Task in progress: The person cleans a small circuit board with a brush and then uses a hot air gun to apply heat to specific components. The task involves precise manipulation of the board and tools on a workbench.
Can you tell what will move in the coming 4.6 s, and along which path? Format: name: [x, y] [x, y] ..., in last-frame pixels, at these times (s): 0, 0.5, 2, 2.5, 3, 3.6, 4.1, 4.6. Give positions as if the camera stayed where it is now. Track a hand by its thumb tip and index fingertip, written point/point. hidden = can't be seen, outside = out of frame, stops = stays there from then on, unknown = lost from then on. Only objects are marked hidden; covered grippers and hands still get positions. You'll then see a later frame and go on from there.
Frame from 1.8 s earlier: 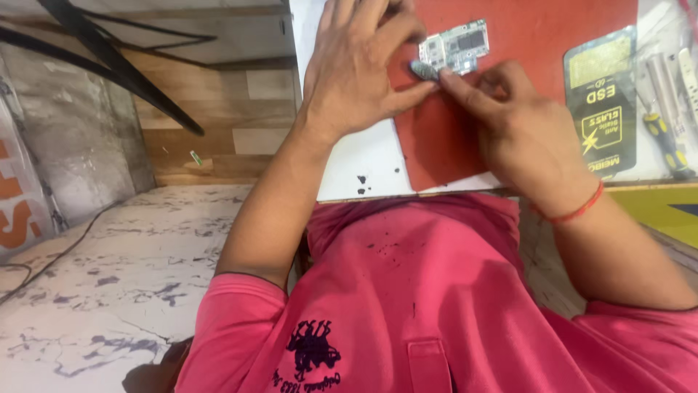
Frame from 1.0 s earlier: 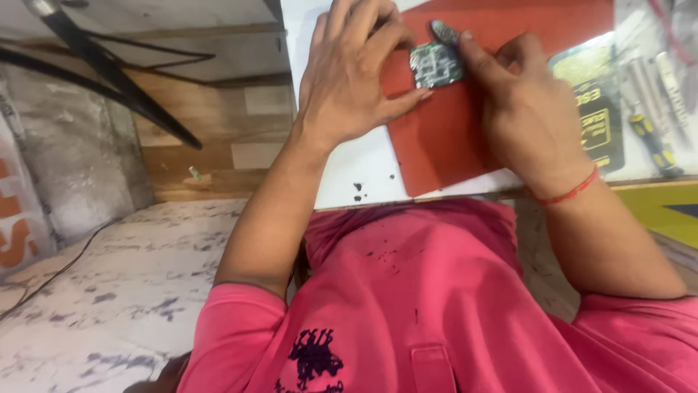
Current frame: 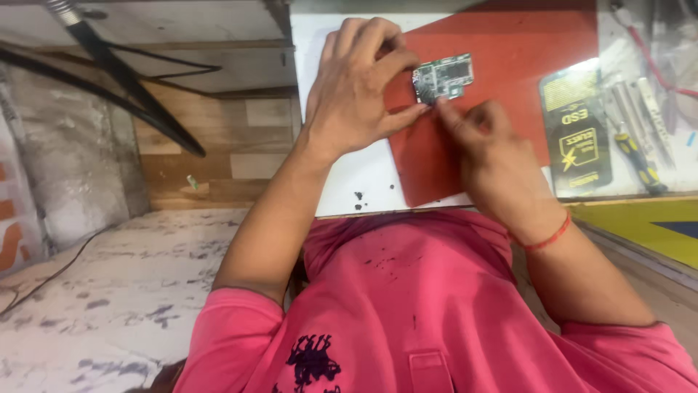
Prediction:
small green circuit board: [443, 79] [440, 71] [433, 77] [422, 71] [417, 81] [422, 74] [426, 71] [427, 76]
purple and teal toothbrush: [436, 98] [449, 80] [447, 85] [425, 90] [435, 75] [420, 98] [410, 89] [414, 99]
left hand: [418, 111]/[409, 66] [420, 107]/[408, 66] [413, 112]/[393, 69] [409, 107]/[380, 76] [406, 112]/[382, 78] [411, 113]/[390, 77] [404, 113]/[387, 72] [405, 113]/[384, 61]
right hand: [481, 133]/[446, 93] [485, 123]/[461, 86] [469, 121]/[454, 81] [463, 114]/[441, 83] [467, 107]/[439, 69] [464, 119]/[428, 82] [460, 113]/[421, 84] [457, 124]/[409, 83]

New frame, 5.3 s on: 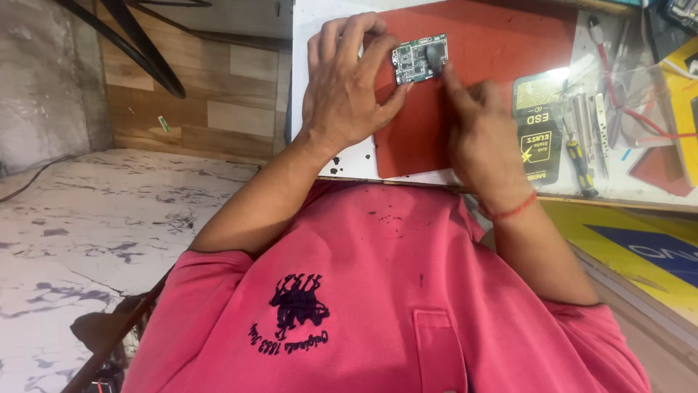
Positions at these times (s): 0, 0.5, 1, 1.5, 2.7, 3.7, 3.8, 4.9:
small green circuit board: [420, 59] [423, 59] [432, 70] [424, 67] [424, 67] [420, 62] stops
purple and teal toothbrush: [443, 66] [431, 76] [469, 75] [509, 75] [525, 73] stops
black hot air gun with hose: hidden hidden hidden hidden [401, 106] [324, 79] [323, 70] [327, 79]
left hand: [402, 88]/[392, 46] [406, 89]/[396, 42] [414, 103]/[402, 57] outside [387, 185]/[354, 190] [355, 58]/[363, 45] [348, 44]/[355, 31] [364, 58]/[371, 50]
right hand: [461, 103]/[450, 62] [458, 110]/[435, 64] [459, 118]/[448, 74] [510, 106]/[513, 66] [445, 115]/[448, 91] [451, 71]/[450, 32] stops

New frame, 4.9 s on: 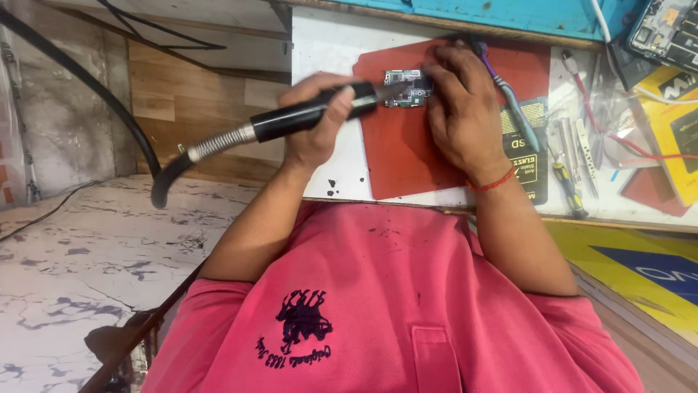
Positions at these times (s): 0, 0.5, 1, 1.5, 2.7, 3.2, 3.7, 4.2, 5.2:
small green circuit board: [406, 88] [406, 84] [400, 87] [399, 84] [403, 82] [402, 85] [399, 74] stops
left hand: [349, 93]/[356, 84] [356, 101]/[362, 90] [337, 87]/[339, 78] [345, 95]/[349, 83] [341, 85]/[344, 76] [342, 86]/[342, 71] [357, 105]/[357, 85] [352, 99]/[351, 80] [355, 100]/[356, 82]
right hand: [436, 95]/[429, 65] [437, 94]/[430, 59] [431, 86]/[423, 55] stops

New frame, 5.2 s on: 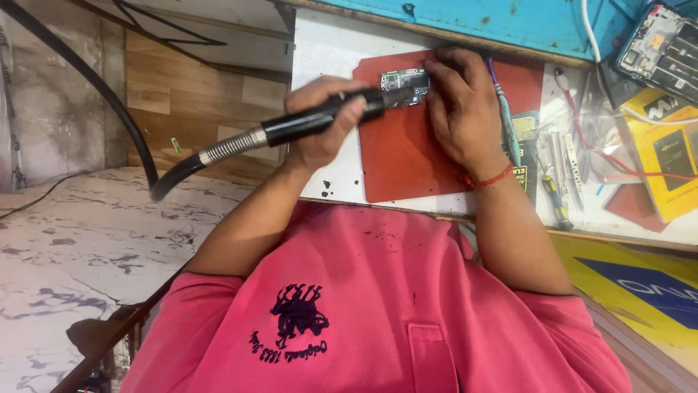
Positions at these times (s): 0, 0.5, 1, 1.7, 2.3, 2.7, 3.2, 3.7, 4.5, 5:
left hand: [362, 104]/[363, 88] [360, 99]/[359, 83] [354, 94]/[354, 83] [363, 98]/[366, 84] [357, 89]/[358, 76] [355, 89]/[353, 76] [374, 111]/[374, 93] [360, 96]/[357, 80] [369, 107]/[367, 87] [351, 84]/[349, 69]

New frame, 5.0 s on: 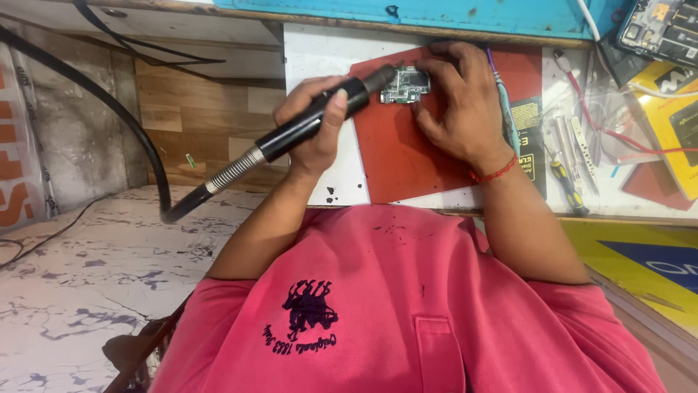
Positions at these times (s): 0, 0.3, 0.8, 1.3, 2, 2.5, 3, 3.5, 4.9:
small green circuit board: [405, 84] [403, 82] [405, 85] [401, 98] [403, 102] [403, 80] stops
left hand: [340, 93]/[338, 79] [353, 109]/[354, 91] [358, 120]/[359, 103] [339, 103]/[340, 95] [335, 108]/[336, 99] [345, 90]/[345, 77] [348, 95]/[344, 77] [357, 102]/[355, 84] [354, 100]/[351, 85]
right hand: [418, 105]/[422, 64] [423, 102]/[421, 62] [430, 105]/[424, 58] [434, 108]/[422, 66] [432, 104]/[425, 69] [438, 83]/[428, 56] [435, 87]/[429, 58] stops

